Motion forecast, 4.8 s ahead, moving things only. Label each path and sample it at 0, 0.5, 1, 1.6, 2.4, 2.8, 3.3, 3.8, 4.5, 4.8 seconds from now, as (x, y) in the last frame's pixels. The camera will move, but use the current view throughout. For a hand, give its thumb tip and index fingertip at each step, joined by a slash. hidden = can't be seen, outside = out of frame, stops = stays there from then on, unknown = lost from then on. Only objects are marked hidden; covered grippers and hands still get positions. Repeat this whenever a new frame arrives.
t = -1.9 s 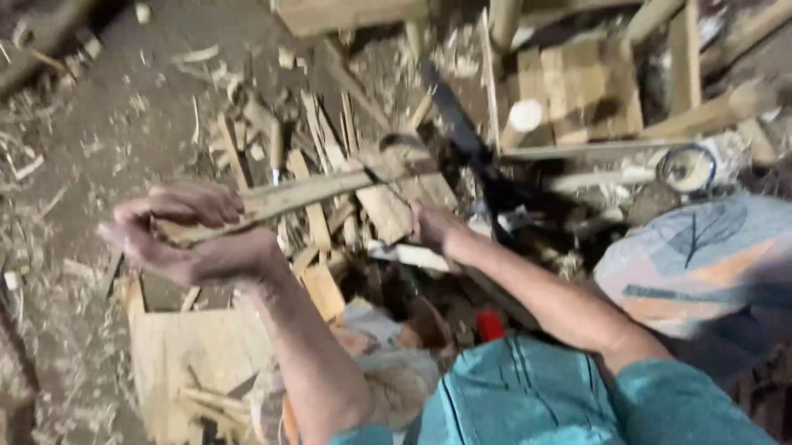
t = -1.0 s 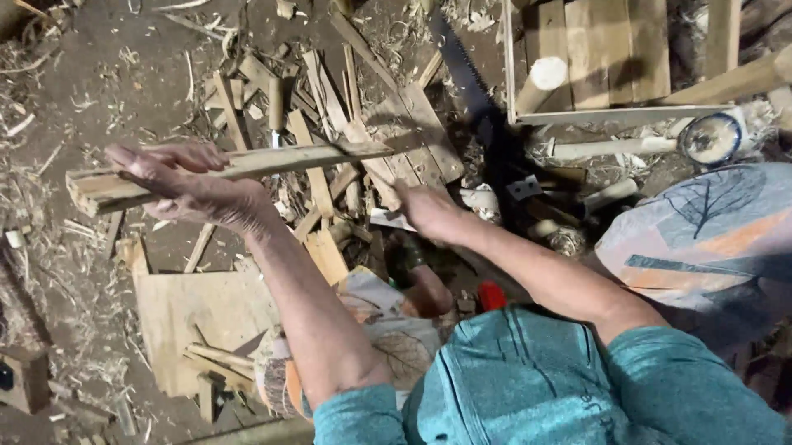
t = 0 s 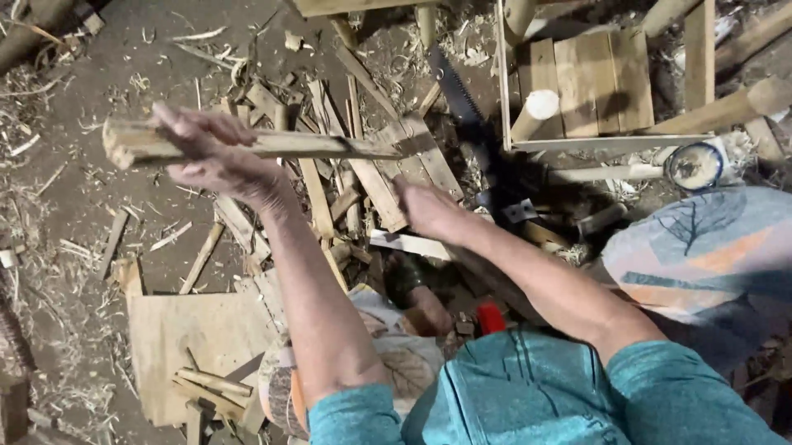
long shaved wooden stick: (270, 145) (265, 133) (268, 142) (256, 136) (230, 148) (222, 129) (197, 105) (199, 111) (292, 174) (300, 193)
long-handled curved billhook: (433, 222) (421, 219) (448, 226) (435, 226) (439, 219) (444, 217) (440, 205) (437, 211) (462, 244) (469, 239)
left hand: (167, 150)/(186, 95) (152, 131)/(195, 133) (151, 118)/(103, 125) (154, 113)/(196, 98) (193, 146)/(242, 124) (190, 114)/(239, 114) (153, 97)/(212, 93) (161, 102)/(218, 104) (284, 144)/(308, 153) (281, 159)/(278, 147)
right hand: (401, 205)/(399, 196) (405, 196)/(389, 178) (433, 190)/(420, 180) (418, 209)/(403, 197) (409, 189)/(409, 186) (402, 168)/(406, 187) (409, 175)/(400, 176) (407, 167)/(406, 187) (424, 220)/(424, 213) (438, 218)/(437, 210)

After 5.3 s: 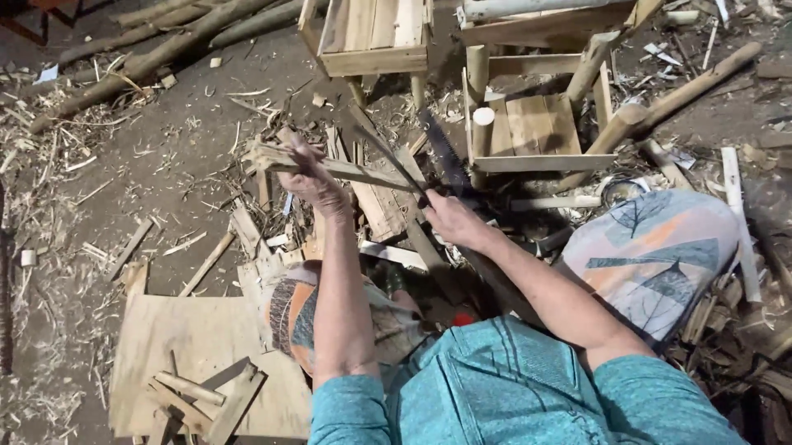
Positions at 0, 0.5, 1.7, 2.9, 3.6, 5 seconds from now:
long shaved wooden stick: (334, 169) (344, 177) (342, 174) (338, 173) (335, 173) (308, 169)
long-handled curved billhook: (460, 237) (441, 252) (420, 248) (435, 248) (441, 248) (440, 254)
left hand: (291, 137)/(307, 140) (278, 166)/(272, 147) (263, 180)/(257, 161) (261, 177)/(257, 159) (256, 168)/(252, 153) (273, 141)/(245, 138)
right hand: (428, 215)/(430, 211) (424, 225)/(414, 218) (401, 229)/(398, 217) (414, 227)/(413, 216) (408, 231)/(411, 221) (419, 230)/(412, 219)

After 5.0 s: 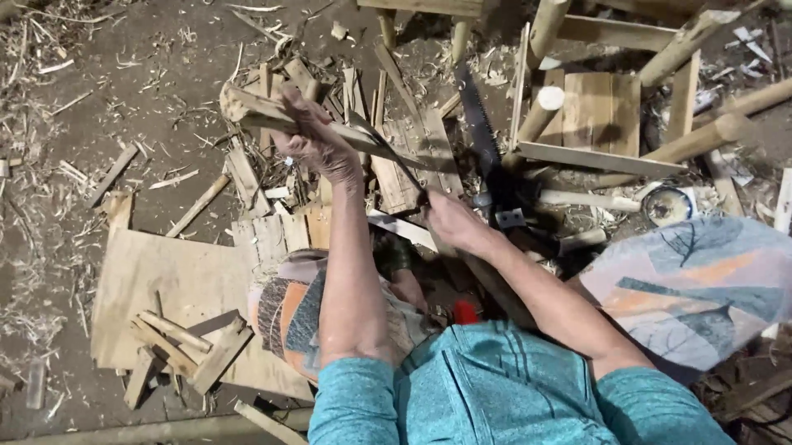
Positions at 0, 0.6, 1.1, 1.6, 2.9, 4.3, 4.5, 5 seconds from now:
long shaved wooden stick: (332, 133) (324, 121) (325, 131) (311, 120) (315, 113) (300, 71) stops
long-handled curved billhook: (458, 241) (464, 242) (458, 235) (448, 226) (470, 225) (452, 196) stops
left hand: (294, 95)/(258, 85) (308, 85)/(302, 77) (305, 96)/(302, 97) (290, 92)/(295, 83) (309, 88)/(296, 75) (287, 51)/(310, 58) (289, 47)/(309, 57) (292, 62)/(304, 58)
right hand: (440, 212)/(432, 198) (435, 206)/(439, 208) (421, 213)/(424, 202) (421, 211)/(427, 204) (442, 191)/(439, 179) (425, 169)/(426, 162) (426, 180)/(428, 175) (422, 173)/(420, 171)

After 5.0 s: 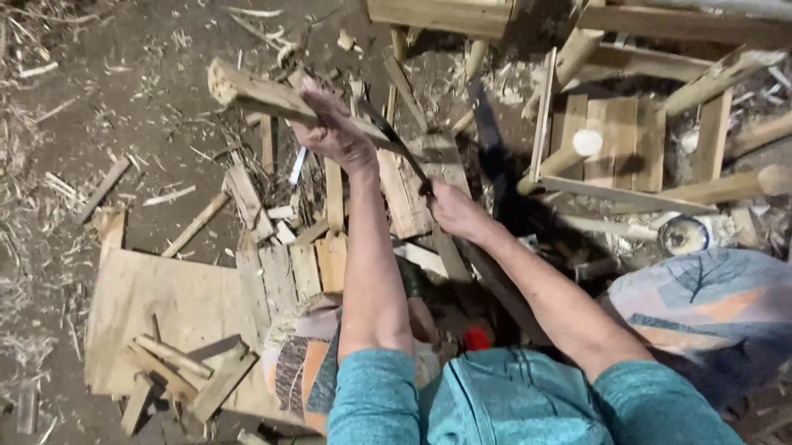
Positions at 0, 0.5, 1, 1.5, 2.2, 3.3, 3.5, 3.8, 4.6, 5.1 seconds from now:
long shaved wooden stick: (316, 114) (324, 132) (318, 115) (321, 124) (272, 216) (288, 86) (286, 83) (276, 82) (296, 65) (285, 79)
long-handled curved billhook: (458, 235) (466, 253) (457, 243) (469, 252) (561, 237) (467, 235) (454, 233) (446, 233) (447, 247) (453, 247)
left hand: (308, 101)/(318, 94) (310, 111)/(313, 103) (311, 90)/(332, 92) (302, 94)/(334, 108) (59, 211)/(104, 212) (318, 91)/(341, 97) (323, 89)/(345, 99) (314, 81)/(338, 93) (322, 68)/(349, 83) (303, 96)/(335, 93)
right hand: (430, 206)/(428, 203) (448, 222)/(449, 216) (433, 207)/(432, 202) (446, 217)/(447, 214) (521, 215)/(515, 187) (437, 192)/(439, 186) (419, 184)/(422, 198) (417, 171)/(416, 198) (426, 195)/(426, 212) (425, 194)/(428, 200)

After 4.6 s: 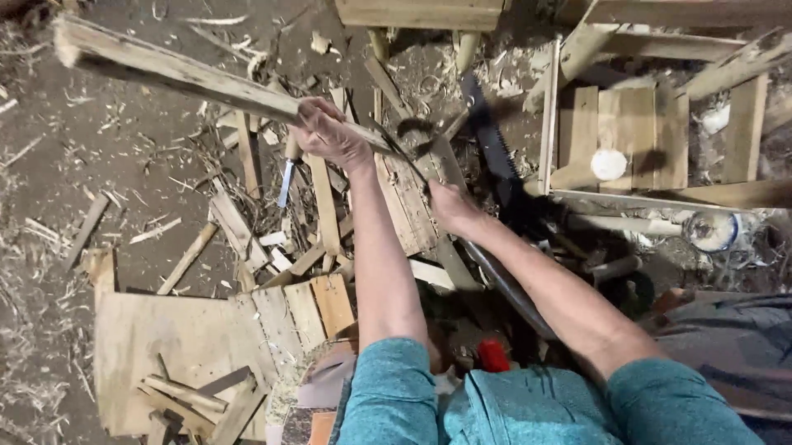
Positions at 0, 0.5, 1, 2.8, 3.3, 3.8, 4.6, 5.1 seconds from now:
long shaved wooden stick: (247, 96) (240, 106) (229, 93) (259, 173) (317, 150) (320, 189) (285, 177) (314, 186)
long-handled curved billhook: (462, 237) (468, 238) (459, 233) (504, 252) (532, 304) (532, 304) (541, 254) (510, 203)
left hand: (283, 100)/(323, 101) (268, 126)/(308, 107) (266, 124)/(296, 97) (240, 174)/(269, 157) (348, 160)/(343, 158) (397, 131)/(384, 112) (348, 152)/(329, 142) (359, 175)/(346, 168)
right hand: (432, 187)/(434, 202) (432, 187)/(435, 190) (428, 178)/(429, 203) (477, 215)/(481, 191) unknown

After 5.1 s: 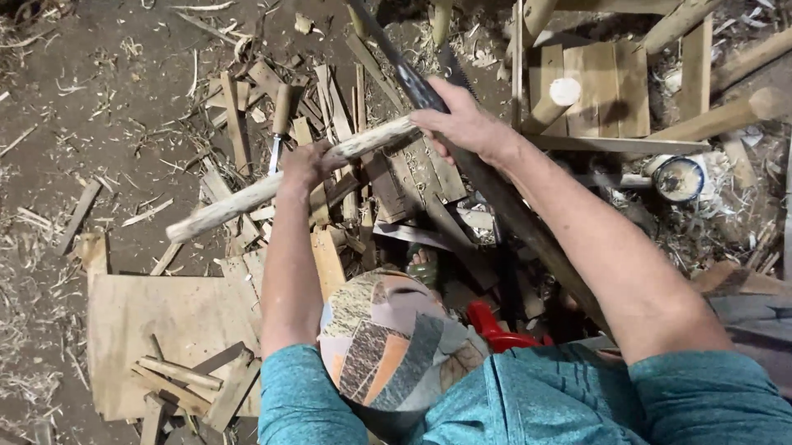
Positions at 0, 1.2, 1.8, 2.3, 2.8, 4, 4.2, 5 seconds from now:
long shaved wooden stick: (303, 173) (398, 20) outside outside outside outside outside outside
long-handled curved billhook: (468, 155) outside outside outside outside (656, 218) (657, 218) (663, 235)
left hand: (345, 160)/(333, 156) outside outside outside outside outside outside outside
right hand: (414, 118)/(417, 104) outside outside outside outside (638, 217)/(666, 213) (639, 213)/(672, 211) (737, 186)/outside

